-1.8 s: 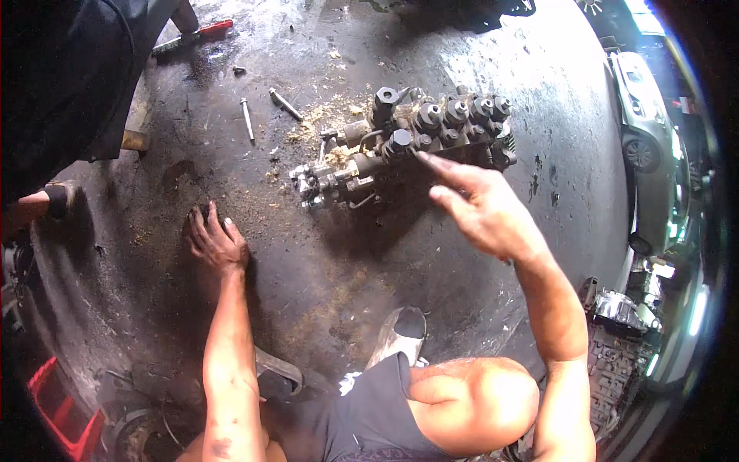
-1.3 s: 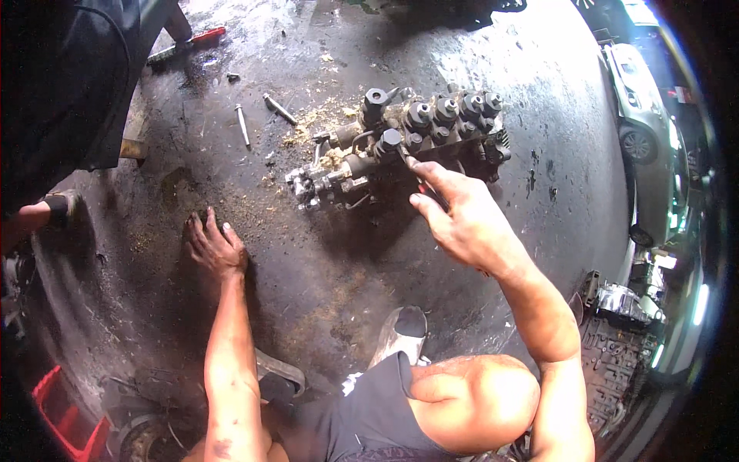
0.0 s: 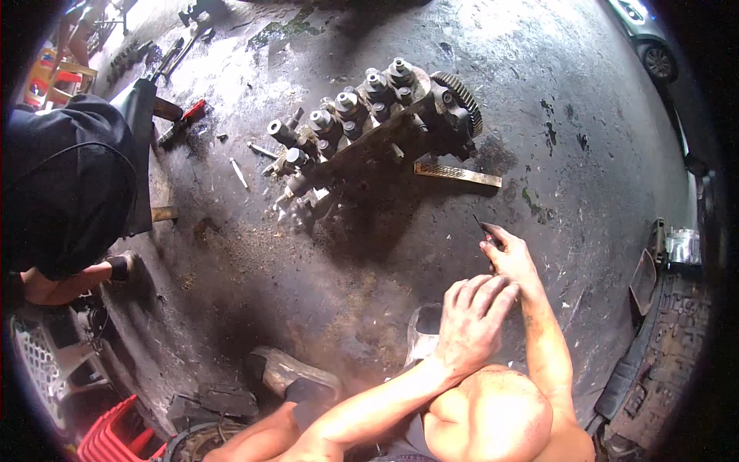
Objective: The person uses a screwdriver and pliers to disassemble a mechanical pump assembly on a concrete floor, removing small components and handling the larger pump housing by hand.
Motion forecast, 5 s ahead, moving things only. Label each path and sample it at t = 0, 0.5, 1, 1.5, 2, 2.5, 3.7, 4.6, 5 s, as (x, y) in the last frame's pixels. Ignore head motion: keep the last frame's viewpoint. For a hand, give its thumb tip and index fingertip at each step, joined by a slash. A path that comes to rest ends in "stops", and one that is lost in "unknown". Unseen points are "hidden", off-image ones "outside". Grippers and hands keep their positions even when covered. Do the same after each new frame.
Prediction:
red and black handled scraper knife: (490, 236) (483, 245) (463, 253) (429, 265) (427, 230) (385, 211) (341, 218) (320, 224) (321, 217)
left hand: (493, 310)/(512, 280) (461, 346)/(476, 315) (273, 200)/(265, 172) (290, 201)/(283, 195) (436, 332)/(425, 274) (246, 184)/(247, 166) (246, 198)/(248, 191) stops
right hand: (482, 242)/(485, 222) (474, 246)/(474, 225) (462, 263)/(462, 245) (433, 277)/(428, 254) (436, 244)/(427, 220) (405, 227)/(383, 199) (340, 231)/(328, 197) (330, 233)/(316, 198) (328, 227)/(318, 190)

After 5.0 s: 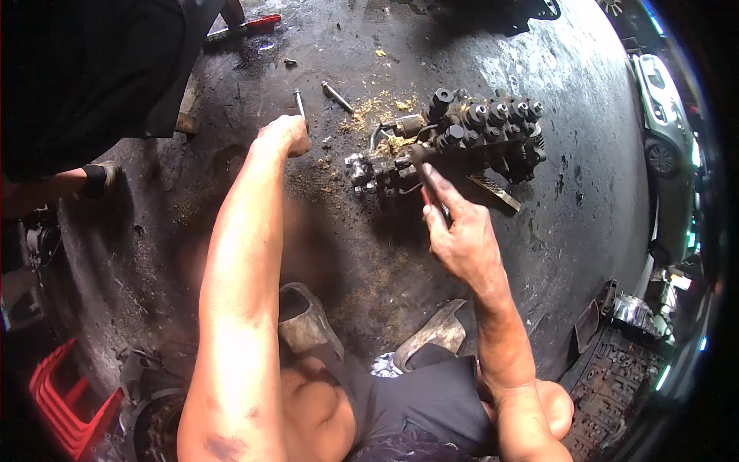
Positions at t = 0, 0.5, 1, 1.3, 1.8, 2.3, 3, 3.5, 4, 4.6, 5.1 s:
red and black handled scraper knife: (427, 193) (428, 191) (433, 184) (433, 175) (429, 163) (428, 162) (415, 161) (445, 161) (490, 188) (449, 198) (452, 188)
left hand: (295, 140)/(297, 133) (297, 141)/(300, 133) (299, 140)/(301, 133) (303, 140)/(303, 133) (305, 141)/(306, 132) (308, 140)/(309, 133) (301, 139)/(304, 134) (299, 136)/(302, 133) (291, 142)/(285, 106) (294, 134)/(286, 112) (277, 137)/(272, 110)
right hand: (432, 204)/(432, 167) (433, 210)/(428, 171) (439, 202)/(438, 165) (450, 189)/(439, 158) (446, 175)/(434, 154) (445, 173)/(429, 149) (439, 169)/(432, 159) (452, 166)/(443, 136) (488, 210)/(492, 189) (442, 233)/(442, 190) (443, 220)/(448, 184)

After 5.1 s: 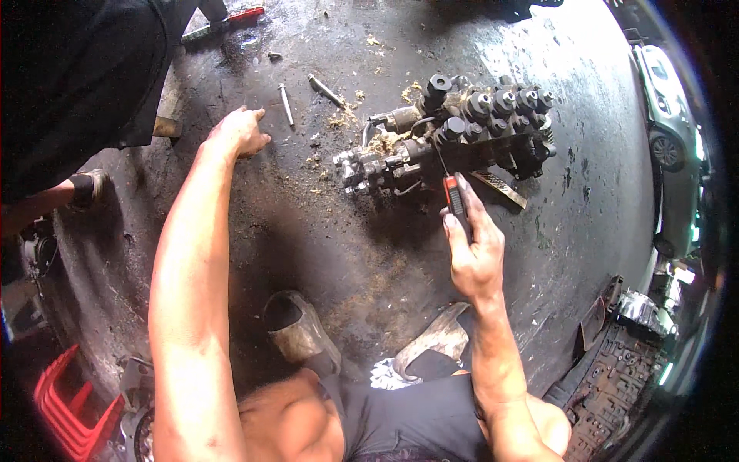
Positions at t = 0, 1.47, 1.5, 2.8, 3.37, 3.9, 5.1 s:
red and black handled scraper knife: (451, 188) (435, 169) (440, 171) (444, 197) (436, 215) (402, 198) (364, 205)
left hand: (263, 136)/(258, 107) (272, 135)/(269, 111) (271, 135)/(270, 111) (272, 138)/(266, 111) (274, 133)/(270, 109) (256, 146)/(252, 123) (362, 200)/(356, 190)
right hand: (441, 224)/(447, 184) (442, 195)/(449, 182) (446, 197)/(455, 178) (439, 213)/(450, 197) (412, 254)/(427, 220) (386, 195)/(391, 190) (355, 235)/(386, 197)

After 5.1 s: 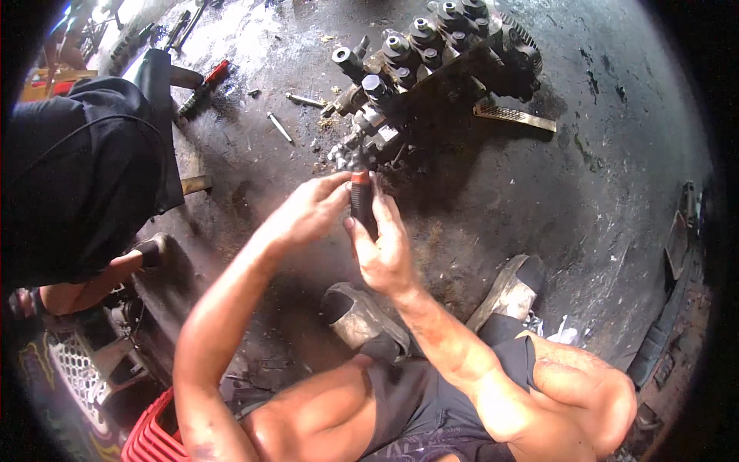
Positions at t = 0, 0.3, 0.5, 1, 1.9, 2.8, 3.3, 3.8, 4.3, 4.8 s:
red and black handled scraper knife: (360, 188) (344, 179) (312, 146) (355, 106) (347, 110) (357, 112) (309, 117) (300, 198) (309, 198) (333, 128)
left hand: (360, 184)/(362, 176) (356, 194)/(357, 173) (333, 171)/(339, 139) (325, 113)/(342, 102) (326, 117)/(334, 112) (333, 117)/(343, 108) (342, 128)/(347, 113) (319, 211)/(326, 194) (313, 202)/(301, 188) (340, 129)/(339, 133)
right hand: (361, 217)/(379, 173) (337, 241)/(349, 203) (364, 226)/(367, 200) (394, 216)/(400, 201) (394, 217)/(399, 201) (395, 216)/(399, 203) (395, 217)/(399, 204) (394, 213)/(403, 195) (361, 213)/(361, 202) (358, 130)/(343, 117)

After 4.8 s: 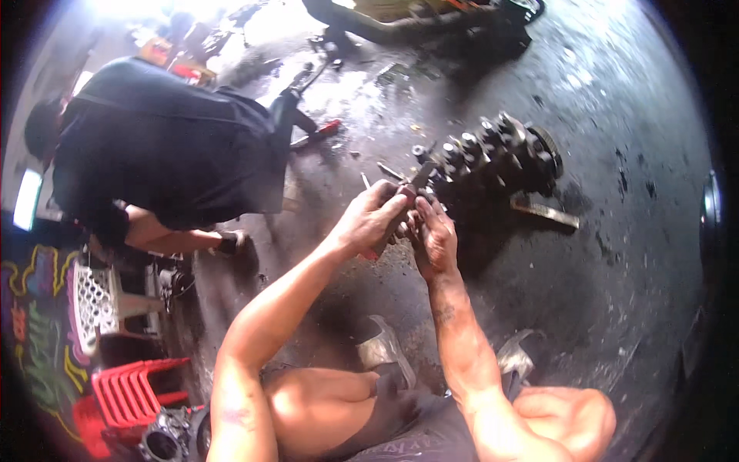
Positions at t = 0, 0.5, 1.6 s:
red and black handled scraper knife: (405, 194) (414, 216) (421, 229)
left hand: (409, 195)/(408, 199) (419, 220)/(414, 223) (423, 236)/(419, 228)
right hand: (420, 200)/(413, 189) (445, 197)/(444, 194) (463, 205)/(458, 203)

